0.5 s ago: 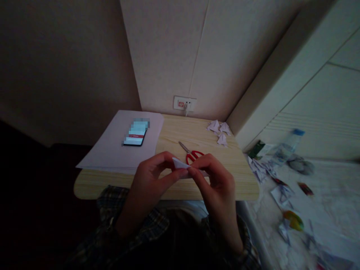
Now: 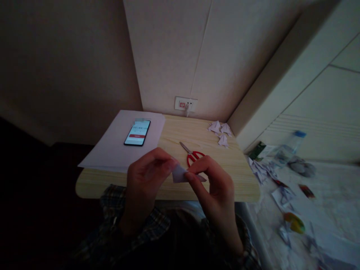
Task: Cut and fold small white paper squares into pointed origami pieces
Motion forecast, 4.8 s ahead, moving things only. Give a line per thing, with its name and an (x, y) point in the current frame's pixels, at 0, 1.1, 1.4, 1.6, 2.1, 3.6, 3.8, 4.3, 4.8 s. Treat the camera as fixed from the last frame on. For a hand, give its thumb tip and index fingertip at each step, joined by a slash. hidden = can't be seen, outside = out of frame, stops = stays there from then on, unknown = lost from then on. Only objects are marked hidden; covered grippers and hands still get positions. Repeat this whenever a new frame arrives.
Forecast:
folded white paper: (181, 174) (179, 173) (188, 167) (190, 165) (194, 160) (186, 170) (184, 172) (176, 163) (182, 169)
left hand: (176, 159)/(174, 168) (176, 157)/(167, 157) (183, 165)/(179, 168) (185, 165)/(180, 169) (189, 169)/(181, 174) (186, 173)/(180, 183) (183, 170)/(180, 180) (176, 164)/(176, 166) (180, 163)/(179, 167)
right hand: (184, 170)/(188, 181) (180, 174)/(186, 188) (187, 169)/(190, 184) (189, 168)/(192, 181) (193, 164)/(195, 176) (188, 167)/(192, 185) (194, 160)/(188, 176) (190, 160)/(193, 154) (190, 159)/(192, 155)

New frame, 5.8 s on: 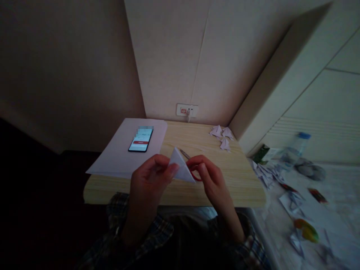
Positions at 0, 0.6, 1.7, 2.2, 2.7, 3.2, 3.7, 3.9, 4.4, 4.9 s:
folded white paper: (181, 167) (181, 165) (181, 167) (182, 169) (187, 171) (186, 171) (186, 173) (188, 169) (185, 169) (179, 170)
left hand: (176, 165)/(172, 173) (183, 168)/(175, 178) (183, 170)/(182, 174) (189, 175)/(187, 175) (189, 179)/(184, 187) (191, 180)/(183, 188) (193, 182)/(193, 184) (191, 176)/(192, 179) (184, 170)/(181, 173) (175, 166)/(164, 167)
right hand: (194, 161)/(185, 168) (184, 170)/(187, 181) (189, 171)/(189, 185) (190, 168)/(191, 177) (194, 168)/(195, 179) (193, 168)/(195, 179) (195, 169)/(196, 181) (196, 169)/(198, 181) (189, 170)/(189, 182) (196, 163)/(196, 161)

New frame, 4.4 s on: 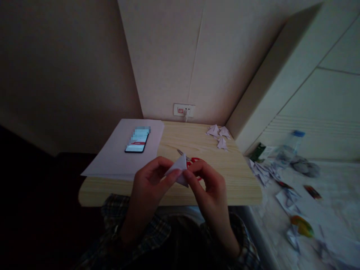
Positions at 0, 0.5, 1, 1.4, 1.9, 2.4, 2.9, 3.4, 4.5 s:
folded white paper: (180, 169) (174, 170) (175, 170) (170, 167) (163, 164) (166, 167) (168, 171) (168, 170) (162, 164)
red-handled scissors: (188, 160) (188, 160) (188, 162) (183, 159) (164, 172) (160, 176) (159, 182) (165, 181) (173, 179)
left hand: (180, 170)/(177, 173) (171, 165)/(159, 167) (173, 167)/(172, 163) (169, 163)/(172, 155) (163, 161)/(153, 152) (168, 165)/(154, 160) (170, 166)/(156, 161) (170, 166)/(156, 161) (164, 161)/(151, 156)
right hand: (184, 170)/(184, 182) (193, 163)/(193, 160) (191, 167)/(193, 165) (185, 172)/(187, 162) (183, 187)/(179, 180) (182, 188)/(181, 192) (178, 192)/(181, 193) (177, 189)/(183, 195) (181, 208)/(181, 184)

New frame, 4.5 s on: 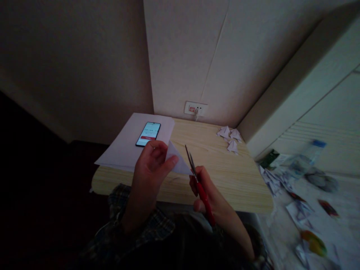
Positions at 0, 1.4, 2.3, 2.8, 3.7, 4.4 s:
folded white paper: (177, 161) (183, 162) (174, 158) (185, 160) (191, 175) (197, 175)
red-handled scissors: (197, 178) (217, 170) (221, 173) (211, 169) (202, 161) (202, 161)
left hand: (179, 158)/(166, 152) (186, 163)/(180, 161) (182, 160)/(175, 155) (186, 162)/(183, 152) (189, 165)/(195, 170) (193, 176)/(197, 169)
right hand: (198, 208)/(193, 184) (192, 173)/(205, 168) (198, 174)/(208, 174) (193, 170)/(200, 171) (203, 167)/(198, 164) (205, 166)/(204, 173)

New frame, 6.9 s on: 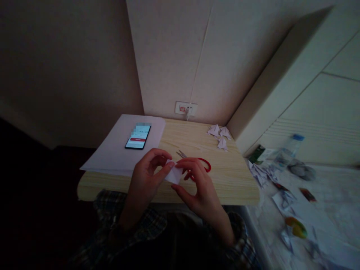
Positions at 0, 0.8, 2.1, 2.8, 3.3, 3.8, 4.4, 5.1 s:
folded white paper: (174, 173) (172, 174) (178, 181) (177, 184) (175, 183) (173, 182) (178, 184) (182, 177)
left hand: (174, 162)/(169, 160) (175, 162)/(170, 161) (183, 171)/(178, 165) (181, 168)/(180, 162) (180, 167)/(179, 163) (178, 167)/(176, 161) (182, 172)/(179, 161) (183, 176)/(183, 164)
right hand: (172, 184)/(174, 169) (174, 186)/(173, 175) (178, 188)/(178, 187) (178, 199)/(177, 180) (179, 192)/(176, 183) (176, 190)/(172, 178) (185, 183)/(178, 183) (186, 179)/(186, 182)

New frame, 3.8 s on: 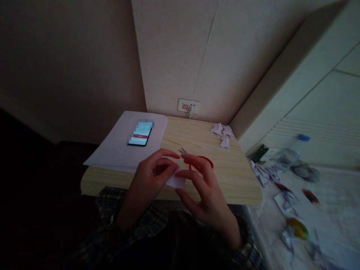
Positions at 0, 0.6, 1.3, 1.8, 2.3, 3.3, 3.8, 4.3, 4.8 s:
folded white paper: (176, 179) (180, 181) (186, 175) (187, 172) (187, 173) (190, 174) (192, 174) (184, 174) (184, 177)
left hand: (181, 165)/(179, 158) (185, 170)/(182, 159) (186, 174)/(186, 162) (186, 173)/(187, 161) (185, 171)/(185, 162) (185, 172)/(185, 164) (188, 173)/(186, 162) (180, 166)/(181, 160) (184, 171)/(182, 161)
right hand: (178, 187)/(175, 176) (188, 181)/(180, 180) (189, 177)/(189, 180) (192, 173)/(192, 177) (193, 174)/(191, 177) (191, 170)/(195, 175) (191, 168)/(197, 178) (183, 173)/(186, 186) (188, 170)/(190, 191)

